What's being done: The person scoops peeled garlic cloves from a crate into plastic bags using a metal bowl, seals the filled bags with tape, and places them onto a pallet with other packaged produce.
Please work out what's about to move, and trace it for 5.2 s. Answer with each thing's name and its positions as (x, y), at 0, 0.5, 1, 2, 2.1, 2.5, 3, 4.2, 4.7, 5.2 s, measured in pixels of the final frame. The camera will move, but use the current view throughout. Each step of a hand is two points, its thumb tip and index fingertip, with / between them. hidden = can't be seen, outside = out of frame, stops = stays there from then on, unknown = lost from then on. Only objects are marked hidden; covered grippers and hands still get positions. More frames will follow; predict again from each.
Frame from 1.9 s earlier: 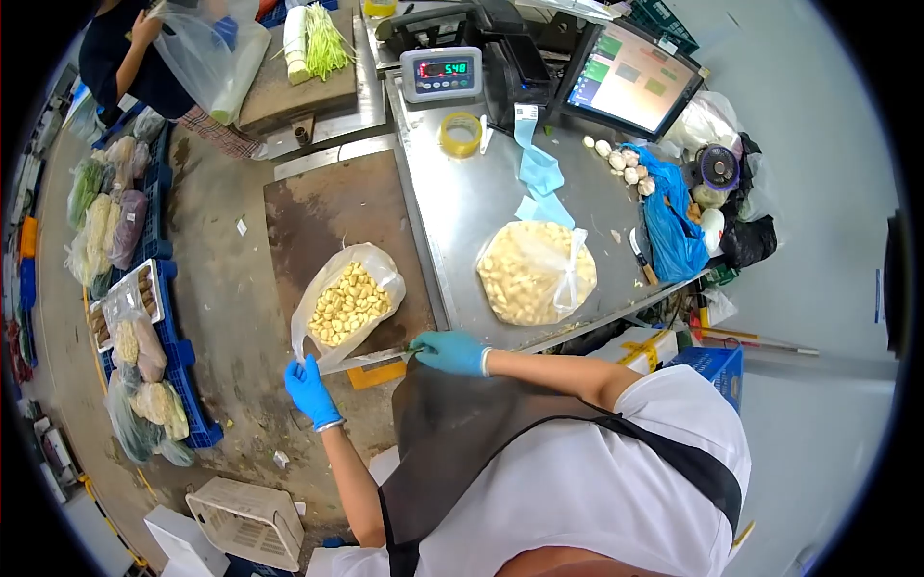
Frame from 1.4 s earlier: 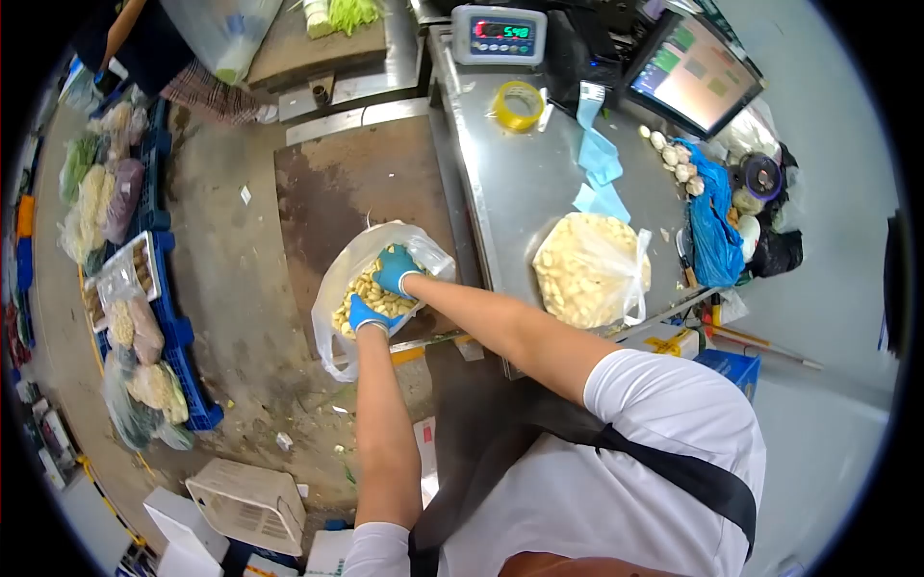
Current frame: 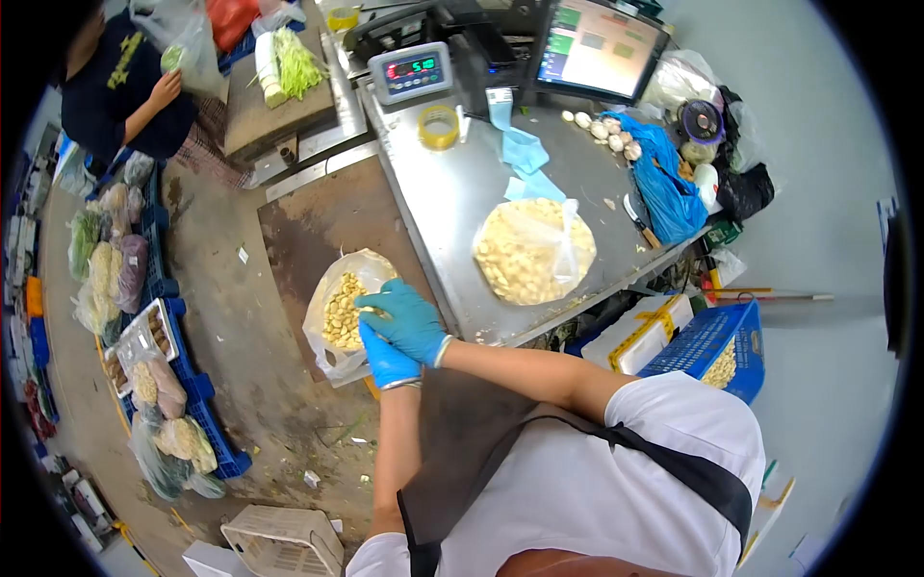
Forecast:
clear bag of peeled garlic: (346, 306) (346, 306) (346, 306) (346, 306) (346, 306) (346, 306) (346, 306) (346, 306) (352, 305) (372, 273)
knotted clear bag of peeled garlic: (534, 251) (534, 251) (534, 251) (534, 247) (535, 246) (545, 244) (554, 241) stops
handful of peeled garlic cloves: (378, 317) (752, 375) hidden hidden hidden hidden hidden hidden hidden hidden
left hand: (372, 319)/(379, 311) (740, 362)/(745, 363) (693, 375)/(689, 378) (346, 303)/(341, 308) (338, 304)/(338, 309) (346, 323)/(347, 324) (369, 334)/(370, 331) (644, 217)/(650, 192) (323, 339)/(308, 349) (292, 263)/(309, 246)
right hand: (369, 317)/(363, 300) (753, 364)/(760, 355) (716, 398)/(713, 398) (568, 260)/(562, 247) (563, 253)/(556, 241) (605, 205)/(595, 197) (595, 122)/(591, 111) (659, 199)/(656, 204) (732, 343)/(745, 358) (647, 201)/(644, 181)

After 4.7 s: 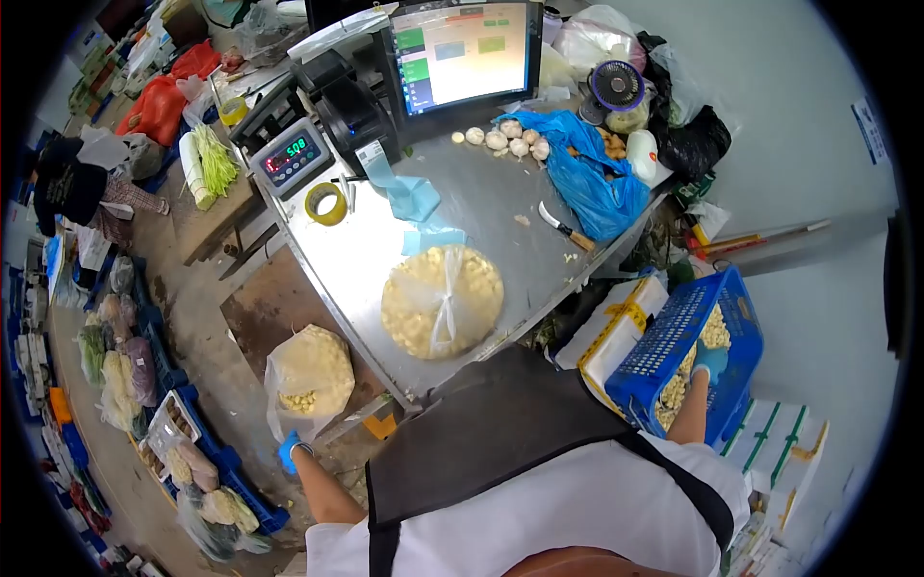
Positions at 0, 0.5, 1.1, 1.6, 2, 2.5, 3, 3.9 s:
clear bag of peeled garlic: (309, 378) (277, 378) (344, 283) (366, 285) (372, 281) (360, 272) (370, 262) (360, 265)
left hand: (282, 419)/(276, 427) (199, 409)/(205, 394) (231, 365)/(225, 330) (325, 292)/(299, 259) (326, 242)/(324, 224) (367, 301)/(364, 306) (336, 286)/(340, 272) (377, 287)/(367, 290)
right hand: (701, 334)/(722, 345) (520, 233)/(517, 208) (386, 175)/(379, 166) (349, 254)/(318, 244) (327, 249)/(331, 235) (358, 215)/(361, 211) (374, 206)/(371, 213) (356, 220)/(357, 218)

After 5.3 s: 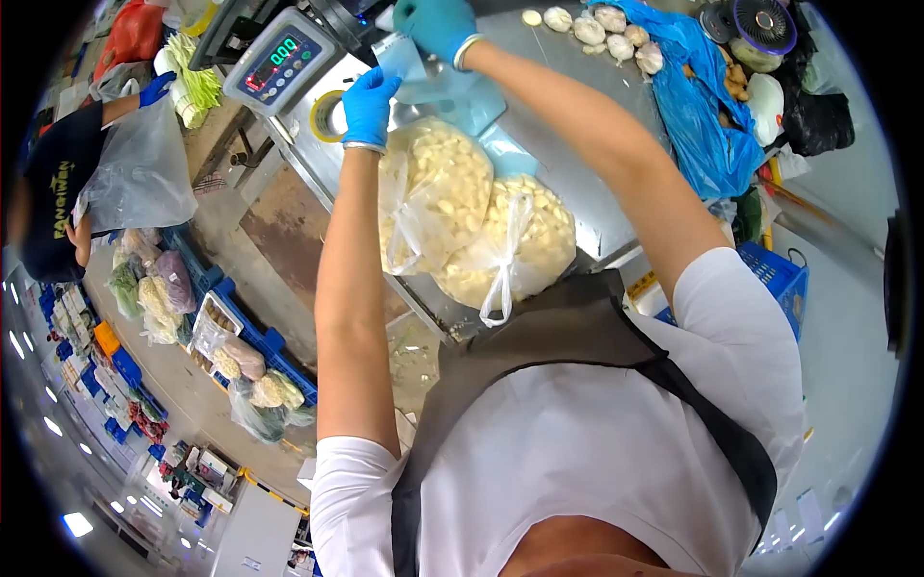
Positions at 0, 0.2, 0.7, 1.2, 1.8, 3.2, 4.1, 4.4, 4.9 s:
clear bag of peeled garlic: (433, 192) (433, 192) (433, 192) (433, 192) (433, 192) (413, 199) (410, 445) (400, 441) (367, 432)
knotted clear bag of peeled garlic: (510, 245) (510, 245) (510, 245) (510, 245) (510, 245) (510, 245) (470, 296) (395, 365) (331, 354)
white printed label: (390, 42) (440, 86) (554, 215) (550, 213) (550, 213) hidden hidden hidden hidden
white printed label: hidden hidden (393, 45) (393, 44) hidden (444, 174) (400, 495) (389, 490) (318, 479)
left hand: (396, 77)/(392, 69) (398, 86)/(396, 76) (401, 90)/(397, 78) (397, 66)/(394, 57) (387, 63)/(388, 50) (376, 265)/(386, 259) (372, 520)/(379, 518) (381, 515)/(382, 515) (343, 500)/(343, 502)
right hand: (405, 12)/(408, 14) (499, 61)/(498, 58) (552, 247)/(555, 200) (434, 53)/(422, 41) (387, 43)/(391, 37) (477, 200)/(462, 165) (396, 410)/(402, 408) (318, 470)/(336, 469) (269, 435)/(282, 436)

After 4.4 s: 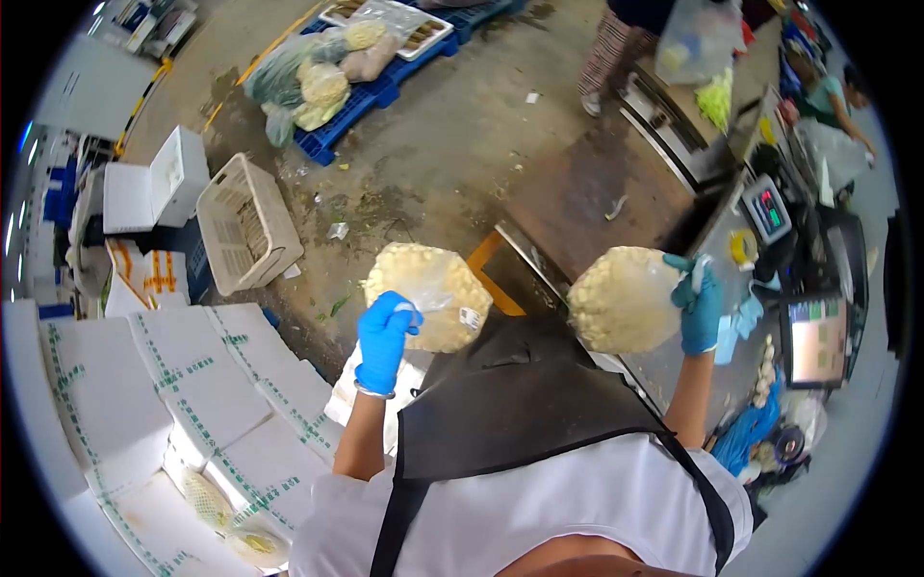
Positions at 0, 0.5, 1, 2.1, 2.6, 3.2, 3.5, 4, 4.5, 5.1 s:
clear bag of peeled garlic: (426, 296) (383, 235) (320, 153) (294, 41) (314, 29) (314, 29) hidden hidden hidden hidden
knotted clear bag of peeled garlic: (627, 299) (522, 195) (442, 81) (320, 84) (320, 84) (320, 84) hidden hidden hidden hidden
white printed label: (469, 317) (362, 161) (309, 81) hidden hidden hidden hidden hidden hidden hidden
left hand: (406, 312)/(411, 315) (328, 210)/(328, 210) (261, 100)/(262, 98) (254, 2)/(256, 3) (317, 43)/(316, 47) (365, 116)/(365, 115) (408, 159)/(410, 158) (486, 196)/(488, 192) (706, 312)/(698, 309) (710, 321)/(703, 322)
right hand: (708, 259)/(687, 276) (518, 106)/(508, 125) (381, 20)/(379, 29) (371, 48)/(373, 52) (353, 88)/(353, 94) (360, 273)/(360, 269) (359, 313)/(358, 305) (511, 392)/(513, 386) (683, 429)/(686, 422) (814, 327)/(814, 326)

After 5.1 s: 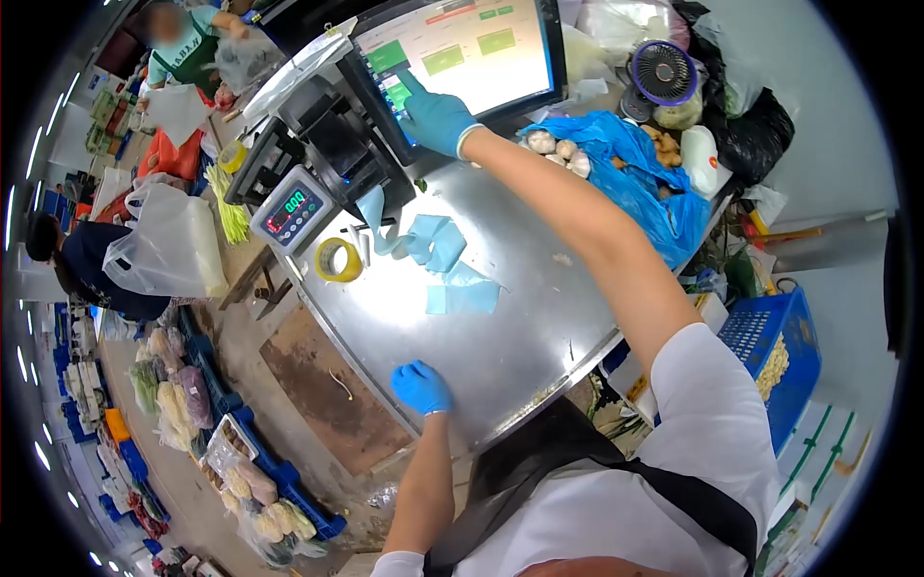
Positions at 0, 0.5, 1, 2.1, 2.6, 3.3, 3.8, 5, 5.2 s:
smaller clear plastic garlic bag: hidden hidden hidden (559, 389) (608, 452) (591, 467) (618, 503) (813, 409) (794, 390)
left hand: (416, 364)/(419, 374) (418, 363)/(420, 372) (420, 369)/(419, 377) (553, 445)/(555, 438) (605, 443)/(604, 446) (543, 461)/(535, 438) (582, 465)/(595, 441) (799, 395)/(799, 385) (777, 379)/(777, 372)
right hand: (408, 125)/(415, 111) (466, 274)/(454, 248) (597, 416)/(597, 411) (576, 395)/(575, 396) (620, 465)/(622, 461) (644, 461)/(634, 464) (672, 495)/(673, 480) (744, 385)/(745, 373) (712, 417)/(709, 408)

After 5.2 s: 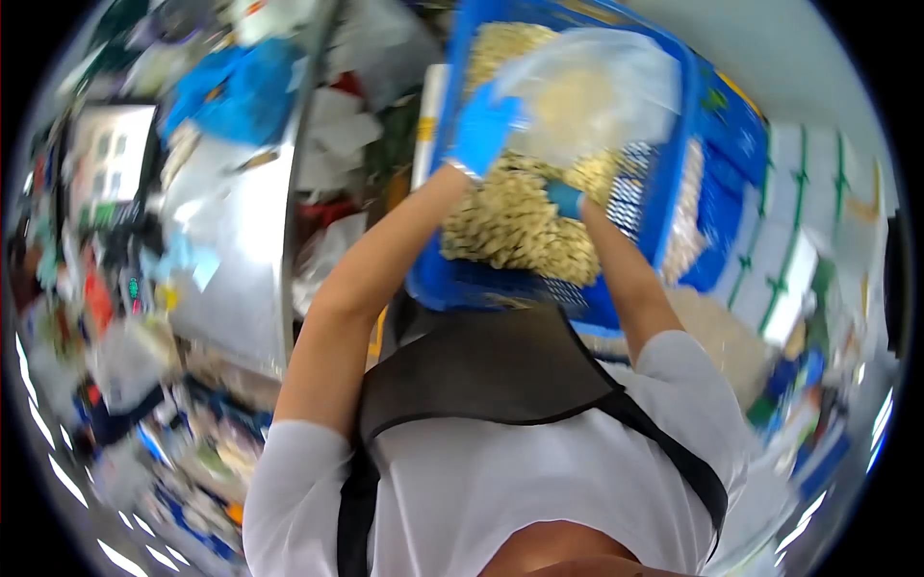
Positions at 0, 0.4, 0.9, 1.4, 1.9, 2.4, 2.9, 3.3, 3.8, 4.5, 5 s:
smaller clear plastic garlic bag: (589, 98) (556, 142) (533, 135) (540, 139) (531, 140) (522, 141) (292, 367) (218, 483) (244, 406) (237, 408) (240, 400)
small metal bowl: hidden (550, 182) (593, 184) (533, 225) (593, 139) (558, 203) (558, 203) hidden hidden hidden hidden
left hand: (515, 102)/(516, 92) (509, 149)/(505, 132) (491, 145)/(495, 143) (493, 160)/(494, 157) (484, 142)/(497, 152) (491, 160)/(497, 169) (232, 444)/(237, 427) (227, 492)/(225, 478) (257, 416)/(262, 412) (252, 419)/(259, 425) (255, 413)/(257, 415)
right hand: (554, 193)/(546, 183) (581, 183)/(572, 175) (609, 195)/(610, 175) (551, 218)/(547, 215) (615, 169)/(623, 136) (589, 124)/(579, 123) (423, 131)/(427, 168) (209, 451)/(215, 447) (230, 387)/(227, 374) (253, 417)/(255, 411) (235, 397)/(235, 386)

